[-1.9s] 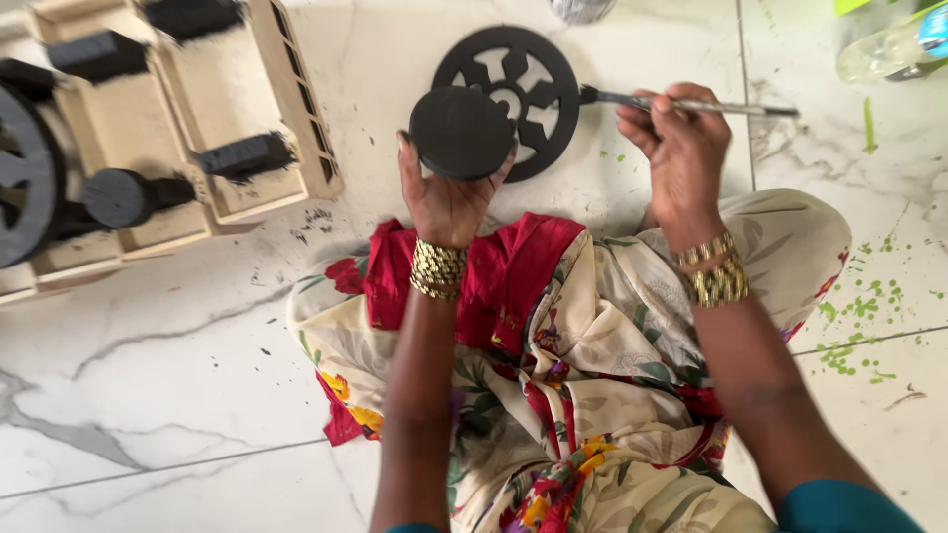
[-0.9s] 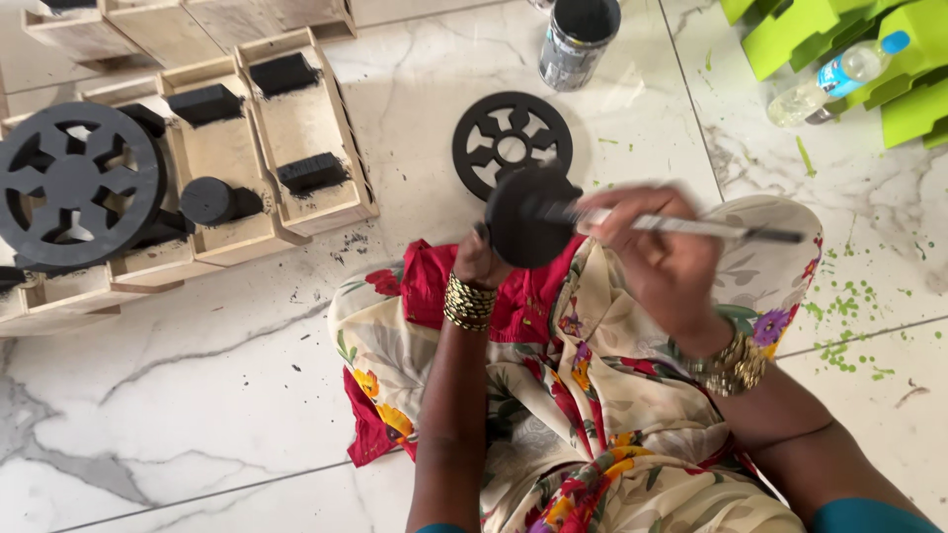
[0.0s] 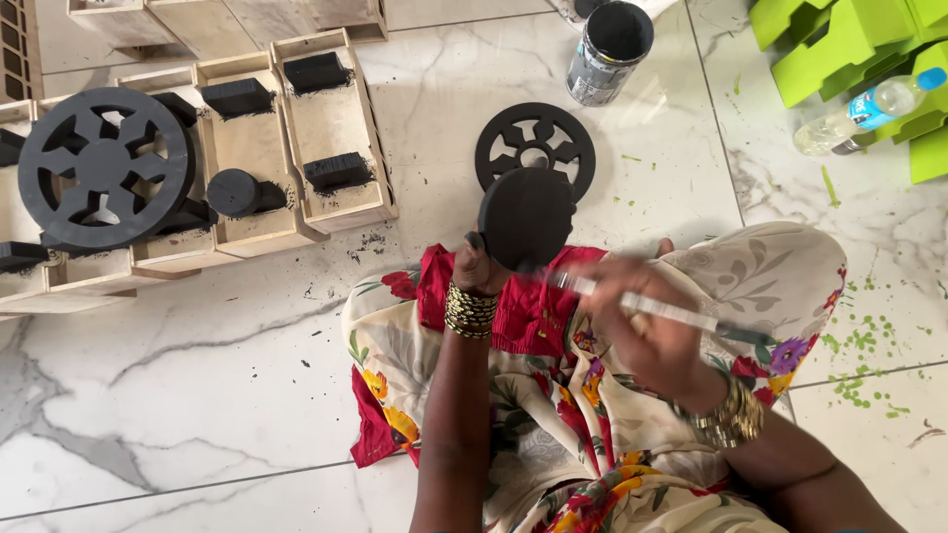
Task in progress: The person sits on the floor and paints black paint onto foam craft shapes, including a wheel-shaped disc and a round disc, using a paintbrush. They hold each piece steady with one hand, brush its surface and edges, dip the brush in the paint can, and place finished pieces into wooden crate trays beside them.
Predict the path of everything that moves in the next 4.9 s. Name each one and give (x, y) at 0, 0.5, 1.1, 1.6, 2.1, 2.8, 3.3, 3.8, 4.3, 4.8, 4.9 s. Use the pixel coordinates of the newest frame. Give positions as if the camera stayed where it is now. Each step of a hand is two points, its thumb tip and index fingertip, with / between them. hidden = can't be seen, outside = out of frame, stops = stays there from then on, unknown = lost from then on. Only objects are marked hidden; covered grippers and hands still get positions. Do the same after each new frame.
black round foam disc: (526, 219) (519, 215) (530, 223) (544, 238) (556, 269) (570, 277) (526, 231) (491, 229) (530, 235) stops
silver and black paintbrush: (646, 305) (658, 277) (656, 298) (693, 297) (753, 338) (858, 319) (716, 136) (673, 161) (648, 177) (601, 225) (601, 219)
left hand: (470, 244)/(509, 201) (466, 246)/(503, 198) (482, 254)/(521, 198) (498, 268)/(534, 216) (507, 308)/(545, 237) (516, 316)/(549, 245) (490, 234)/(526, 198) (495, 218)/(476, 216) (482, 229)/(525, 216) (486, 221)/(528, 210) (487, 221)/(529, 208)
right hand: (596, 295)/(599, 292) (605, 269)/(609, 268) (598, 286)/(601, 282) (633, 289)/(641, 284) (696, 312)/(713, 309) (776, 293)/(800, 292) (674, 143)/(686, 134) (651, 162)/(656, 155) (623, 178)/(630, 174) (571, 236)/(574, 232) (577, 228)/(581, 225)

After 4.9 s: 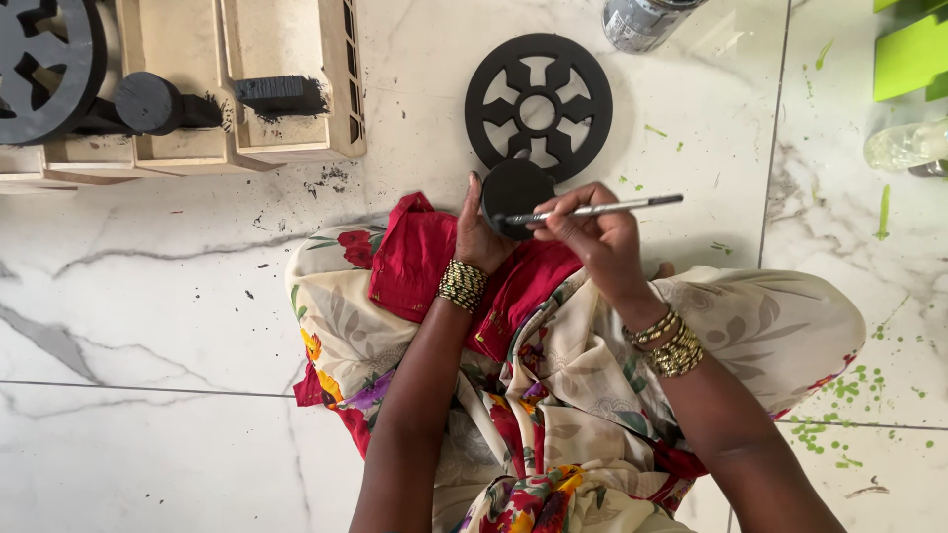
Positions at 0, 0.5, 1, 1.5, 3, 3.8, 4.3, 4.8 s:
black round foam disc: (517, 198) (521, 206) (519, 206) (507, 197) (517, 206) (517, 204) (497, 193) (514, 204)
silver and black paintbrush: (588, 210) (623, 186) (652, 171) (645, 179) (587, 203) (587, 204) (600, 204) (636, 177)
left hand: (467, 175)/(521, 166) (474, 177)/(533, 175) (469, 177)/(532, 174) (458, 174)/(519, 165) (470, 173)/(527, 173) (465, 174)/(525, 171) (437, 175)/(502, 160) (460, 177)/(531, 174)
right hand: (557, 216)/(563, 212) (582, 180)/(589, 178) (612, 164)/(621, 160) (608, 179)/(615, 174) (559, 206)/(566, 200) (561, 205)/(568, 199) (567, 206)/(572, 206) (599, 174)/(609, 171)

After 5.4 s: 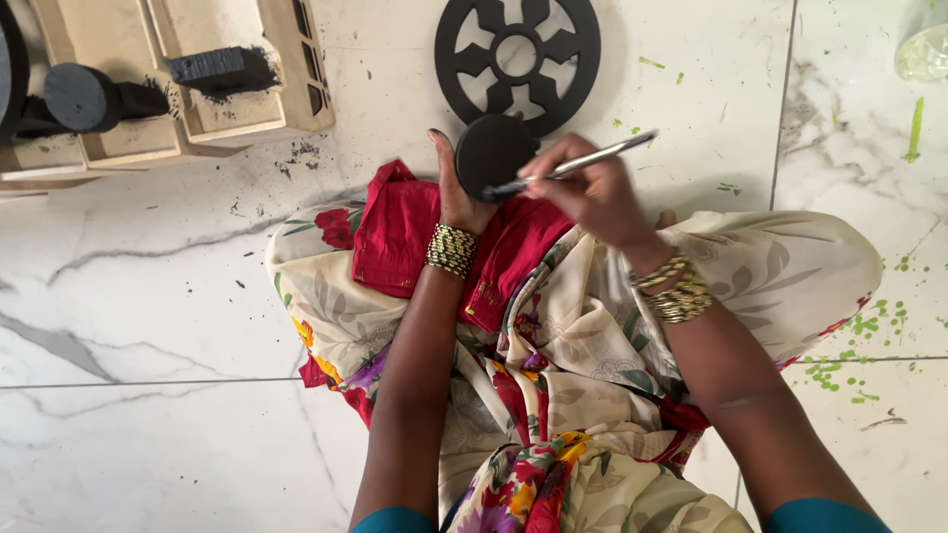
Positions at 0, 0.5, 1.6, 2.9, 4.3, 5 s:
black round foam disc: (493, 157) (488, 155) (504, 103) (502, 106) (508, 108) (516, 113)
silver and black paintbrush: (570, 166) (583, 149) (662, 37) (622, 108) (597, 137) (659, 73)
left hand: (426, 135)/(501, 120) (419, 135)/(492, 116) (435, 80)/(510, 70) (454, 97)/(501, 77) (483, 126)/(512, 65) (476, 127)/(523, 79)
right hand: (538, 175)/(545, 172) (544, 156)/(553, 154) (614, 35)/(626, 34) (579, 114)/(590, 105) (556, 138)/(563, 137) (609, 69)/(620, 66)

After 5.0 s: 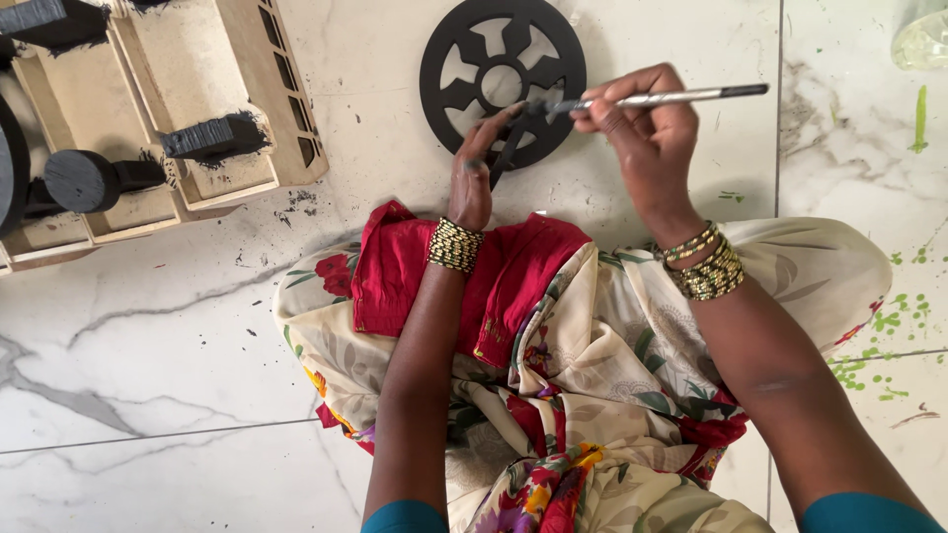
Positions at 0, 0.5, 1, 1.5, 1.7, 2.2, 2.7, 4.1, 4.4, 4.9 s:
black round foam disc: (508, 145) (495, 148) (467, 139) (486, 145) (499, 146) (510, 149) (494, 140) (475, 116) (477, 119) (476, 110)
silver and black paintbrush: (649, 99) (598, 136) (572, 163) (565, 162) (628, 111) (618, 117) (635, 112) (624, 154) (692, 112) (585, 236)
left hand: (469, 166)/(512, 107) (419, 133)/(488, 107) (394, 137)/(461, 106) (416, 130)/(486, 108) (430, 131)/(495, 110) (434, 132)/(512, 110) (443, 122)/(497, 112) (450, 116)/(461, 99) (453, 111)/(478, 98) (449, 110)/(466, 97)
right hand: (598, 100)/(608, 95) (546, 145)/(556, 138) (533, 172)/(539, 171) (528, 175)/(537, 168) (578, 111)/(590, 105) (573, 115)/(584, 110) (580, 119)/(589, 112) (578, 154)/(587, 147) (634, 100)/(652, 94) (545, 205)/(546, 209)

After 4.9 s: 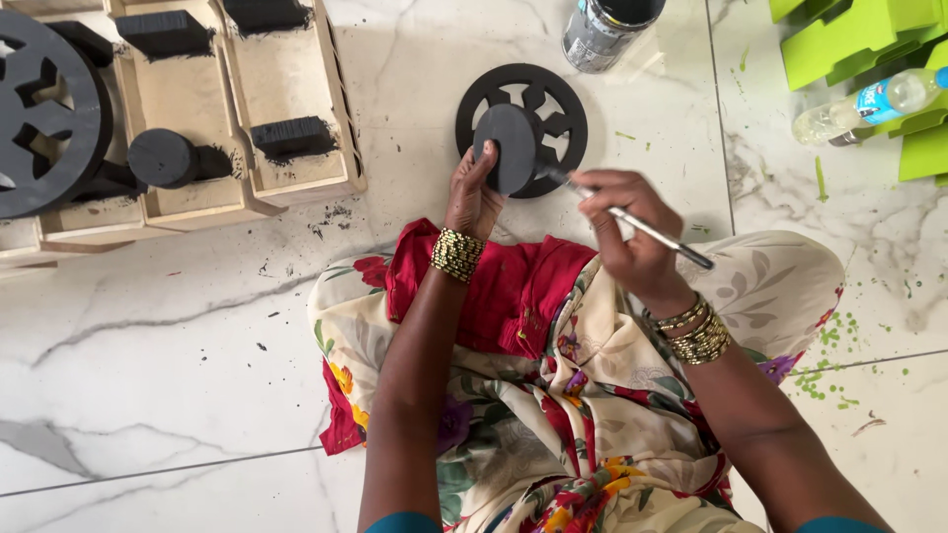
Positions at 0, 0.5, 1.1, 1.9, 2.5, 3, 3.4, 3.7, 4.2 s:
black round foam disc: (505, 148) (494, 137) (492, 136) (476, 152) (481, 164) (478, 168) (478, 160) (483, 149) (488, 151)
silver and black paintbrush: (625, 216) (604, 228) (616, 232) (725, 82) (687, 15) (634, 5) outside (707, 16) (729, 126)
left hand: (485, 145)/(496, 139) (473, 141)/(488, 125) (468, 139)/(487, 126) (459, 153)/(471, 143) (468, 154)/(477, 150) (463, 159)/(473, 155) (466, 150)/(478, 148) (467, 144)/(475, 137) (473, 150)/(479, 126)
right hand: (591, 194)/(594, 195) (569, 215)/(574, 214) (569, 201)/(572, 201) (692, 70)/(706, 64) (681, 17)/(688, 13) (617, 5)/(623, 6) outside (707, 1)/(714, 0) (730, 128)/(744, 124)

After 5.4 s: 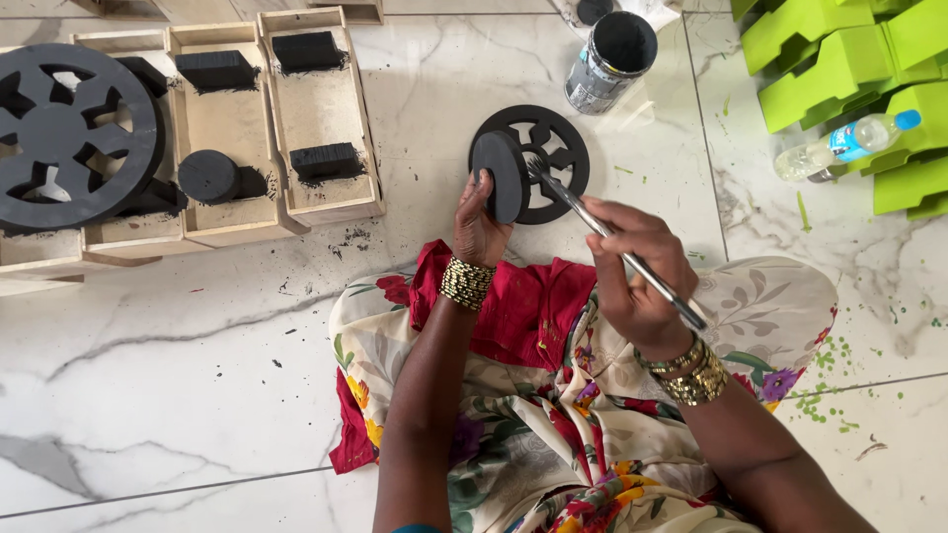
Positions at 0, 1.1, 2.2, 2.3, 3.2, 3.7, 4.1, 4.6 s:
black round foam disc: (501, 176) (507, 183) (503, 170) (500, 171) (503, 170) (503, 166) (542, 174) (538, 169)
silver and black paintbrush: (613, 241) (626, 195) (610, 201) (600, 214) (634, 200) (620, 223) (659, 191) (593, 230)
left hand: (485, 177)/(493, 162) (491, 180)/(496, 154) (470, 173)/(490, 156) (469, 169)/(492, 155) (477, 173)/(499, 159) (477, 172)/(485, 155) (535, 196)/(511, 159) (525, 192)/(520, 166)
right hand: (592, 235)/(610, 236) (597, 187)/(612, 183) (593, 201)/(603, 198) (577, 203)/(583, 199) (605, 192)/(619, 189) (598, 218)/(606, 215) (636, 183)/(655, 179) (573, 219)/(581, 214)

